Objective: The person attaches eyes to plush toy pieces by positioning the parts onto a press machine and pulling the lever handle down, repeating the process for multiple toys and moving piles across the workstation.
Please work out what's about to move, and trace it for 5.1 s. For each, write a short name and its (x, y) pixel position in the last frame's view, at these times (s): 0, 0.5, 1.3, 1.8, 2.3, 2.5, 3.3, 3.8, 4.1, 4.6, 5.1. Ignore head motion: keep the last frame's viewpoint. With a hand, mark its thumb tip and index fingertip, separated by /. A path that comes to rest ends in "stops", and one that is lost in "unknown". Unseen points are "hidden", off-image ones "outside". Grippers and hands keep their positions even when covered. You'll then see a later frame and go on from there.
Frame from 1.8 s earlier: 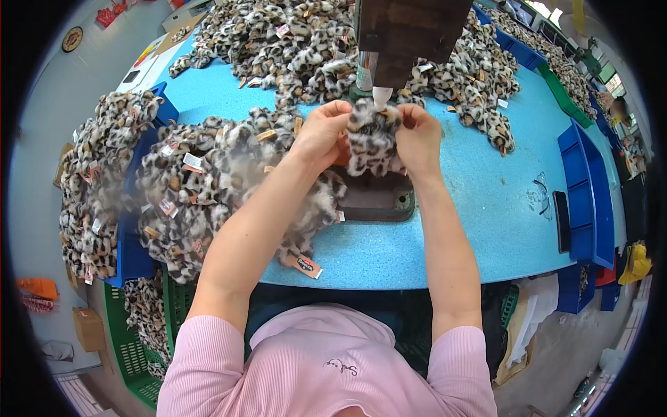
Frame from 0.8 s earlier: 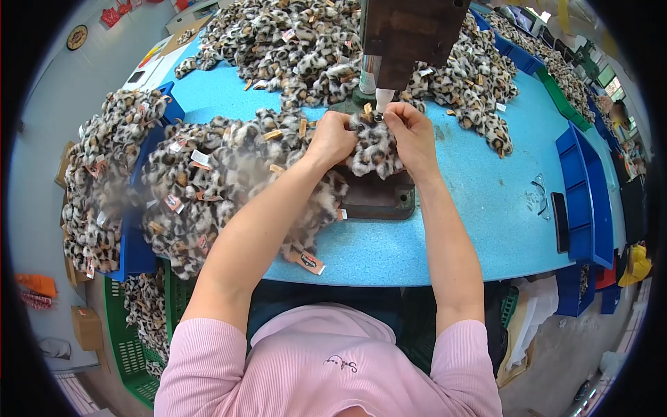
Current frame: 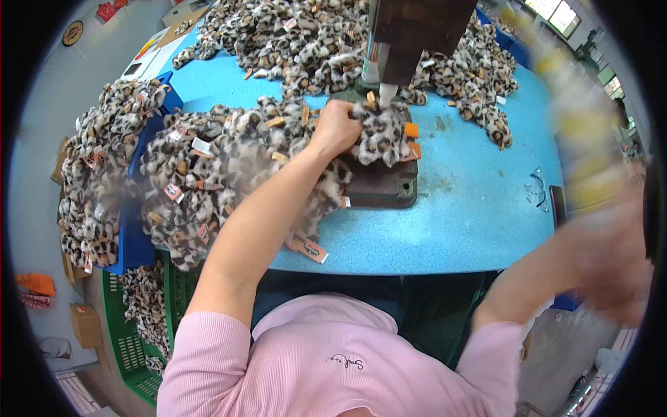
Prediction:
leopard-print plush toy skin: (379, 133) (400, 159) (387, 131) (386, 132) (388, 132) (387, 132) (324, 171) (337, 157) hidden hidden hidden
leopard-print plush toy skin: hidden hidden hidden hidden hidden hidden hidden (306, 72) (346, 103) (406, 190) (390, 200)
press lever wrapped in white and yellow tape: (578, 136) (569, 13) stops
left hand: (354, 127)/(358, 123) (389, 157)/(391, 153) (365, 115)/(366, 120) (363, 116)/(365, 119) (363, 116)/(365, 120) (364, 117)/(366, 120) (314, 148)/(310, 151) (296, 79)/(291, 76) (328, 131)/(326, 109) (377, 164)/(375, 170) (359, 184)/(378, 154)
right hand: (573, 246)/(553, 215) (432, 129)/(416, 121) (390, 94)/(387, 100) (386, 101)/(388, 110) (460, 72)/(449, 58) (597, 97)/(598, 91) (345, 177)/(337, 149) (366, 155)/(373, 132) (356, 118)/(353, 107) (406, 157)/(405, 151) (396, 187)/(387, 180)

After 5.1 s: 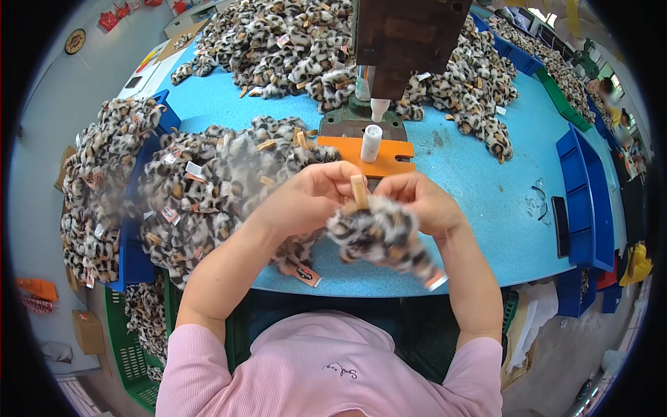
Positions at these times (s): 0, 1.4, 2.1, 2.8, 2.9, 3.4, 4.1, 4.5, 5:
leopard-print plush toy skin: (377, 231) (372, 155) (379, 161) (378, 162) (378, 161) (378, 159) (365, 209) (352, 195) (371, 213)
press lever wrapped in white and yellow tape: (568, 17) (568, 17) (568, 17) (568, 17) (568, 17) (558, 177) (563, 16) stops
left hand: (345, 216)/(364, 186) (358, 142)/(361, 141) (383, 149)/(372, 130) (383, 153)/(364, 156) (379, 153)/(358, 156) (368, 135)/(356, 131) (360, 136)/(371, 154) (340, 155)/(356, 166) (356, 190)/(362, 198)
right hand: (384, 217)/(375, 209) (383, 146)/(377, 145) (388, 125)/(382, 128) (380, 118)/(377, 123) (437, 91)/(430, 87) (616, 244)/(597, 198) (362, 206)/(366, 190) (376, 191)/(375, 191) (386, 177)/(378, 186)

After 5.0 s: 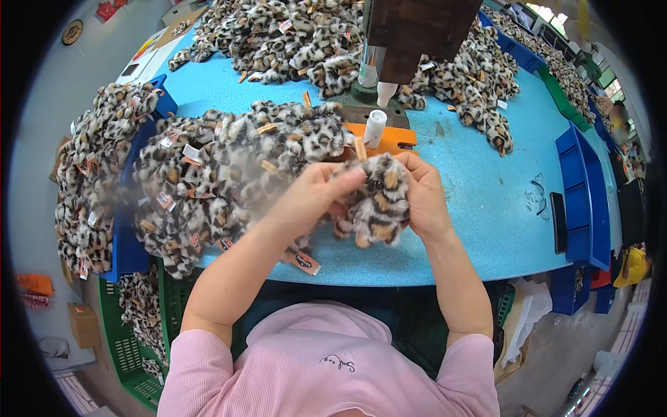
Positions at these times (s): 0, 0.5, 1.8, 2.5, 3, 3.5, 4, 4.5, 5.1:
leopard-print plush toy skin: (375, 198) (377, 213) (374, 143) (377, 139) (378, 136) (377, 137) (373, 145) (371, 168) (379, 189)
press lever wrapped in white and yellow tape: (582, 17) (582, 17) (582, 17) (582, 17) (582, 17) (582, 17) (543, 154) (584, 21) (584, 21)
left hand: (361, 174)/(366, 183) (365, 202)/(365, 187) (356, 115)/(364, 109) (377, 142)/(373, 124) (370, 140)/(367, 123) (376, 143)/(367, 122) (377, 127)/(359, 116) (349, 140)/(355, 136) (361, 163)/(362, 151)
right hand: (391, 162)/(383, 171) (397, 177)/(391, 183) (383, 126)/(386, 122) (378, 96)/(371, 104) (381, 106)/(370, 108) (428, 89)/(414, 88) (585, 331)/(574, 285) (419, 130)/(391, 144) (399, 172)/(399, 162)

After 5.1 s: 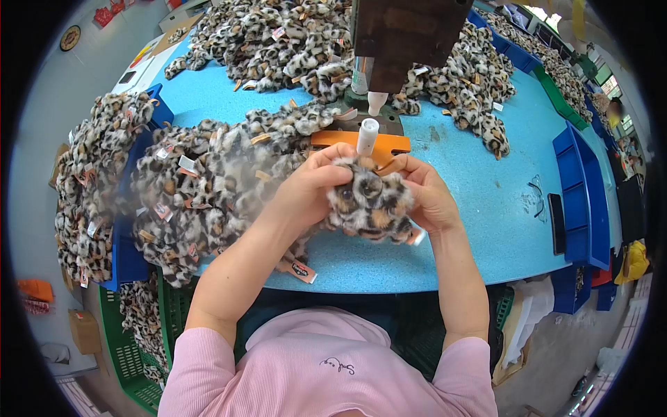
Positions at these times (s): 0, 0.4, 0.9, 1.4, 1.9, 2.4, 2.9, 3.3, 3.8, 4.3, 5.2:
leopard-print plush toy skin: (370, 200) (370, 146) (374, 151) (373, 150) (378, 149) (366, 163) (289, 174) (283, 172) hidden hidden hidden
leopard-print plush toy skin: hidden hidden hidden hidden hidden hidden (328, 73) (288, 80) (359, 193) (362, 174) (368, 151)
left hand: (351, 175)/(353, 161) (354, 120)/(348, 117) (357, 123)/(357, 122) (356, 127)/(355, 127) (354, 136)/(354, 133) (364, 146)/(357, 138) (331, 73)/(333, 61) (277, 59)/(286, 58) (358, 161)/(360, 162) (352, 155)/(340, 146) (379, 148)/(373, 129)
right hand: (391, 181)/(391, 171) (386, 120)/(388, 119) (392, 116)/(387, 109) (382, 129)/(382, 126) (573, 216)/(561, 184) (380, 151)/(389, 140) (291, 180)/(302, 176) (359, 132)/(360, 122) (385, 160)/(361, 162) (385, 154)/(387, 152) (523, 83)/(519, 63)

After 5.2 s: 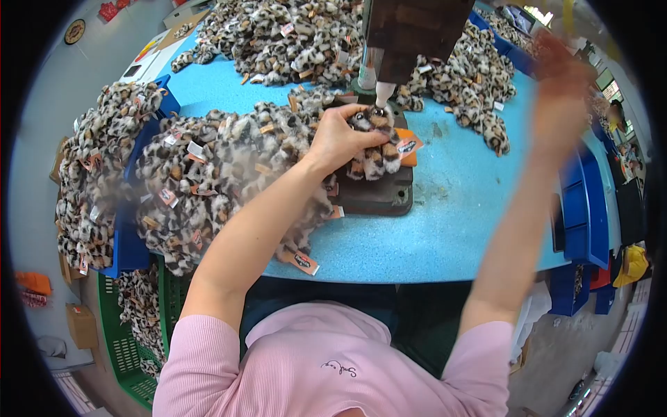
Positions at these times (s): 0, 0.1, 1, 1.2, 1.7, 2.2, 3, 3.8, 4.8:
leopard-print plush toy skin: (375, 141) (375, 143) (369, 176) (374, 158) (365, 162) (376, 133) (375, 144) (384, 140) (380, 141)
left hand: (386, 137)/(380, 120) (385, 139)/(377, 121) (369, 155)/(359, 152) (363, 132)/(358, 125) (368, 137)/(368, 122) (357, 118)/(361, 107) (362, 129)/(360, 128) (377, 151)/(383, 152) (358, 125)/(359, 127)
right hand: (521, 76)/(517, 58) (580, 113)/(576, 94) (392, 155)/(388, 160) (407, 137)/(408, 137) (389, 144)/(389, 144) (394, 117)/(392, 116) (445, 89)/(435, 88) (429, 136)/(414, 112) (387, 105)/(381, 108)

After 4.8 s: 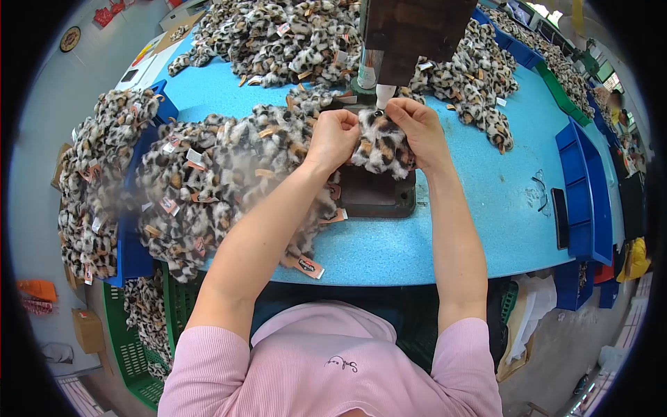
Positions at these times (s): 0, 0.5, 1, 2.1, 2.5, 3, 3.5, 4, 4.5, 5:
leopard-print plush toy skin: (381, 143) (382, 143) (386, 141) (330, 174) (287, 188) (278, 181) hidden hidden hidden hidden
leopard-print plush toy skin: hidden hidden hidden (318, 105) (247, 113) hidden hidden hidden hidden hidden
leopard-print plush toy skin: hidden hidden hidden hidden hidden (314, 55) (321, 135) (368, 195) (372, 145) (376, 142)
press lever wrapped in white and yellow tape: (575, 17) (575, 17) (597, 79) (570, 14) stops
left hand: (358, 126)/(359, 129) (357, 128)/(357, 128) (358, 128)/(358, 129) (314, 99)/(305, 89) (238, 93)/(247, 69) (310, 51)/(295, 46) (286, 111)/(297, 112) (364, 203)/(375, 168) (364, 121)/(354, 120) (364, 110)/(368, 100)
right hand: (387, 107)/(381, 110) (385, 108)/(383, 114) (595, 202)/(578, 180) (318, 194)/(327, 164) (277, 202)/(287, 191) (303, 207)/(304, 183) (389, 117)/(391, 104) (384, 202)/(389, 191) (393, 122)/(392, 121) (380, 134)/(385, 126)

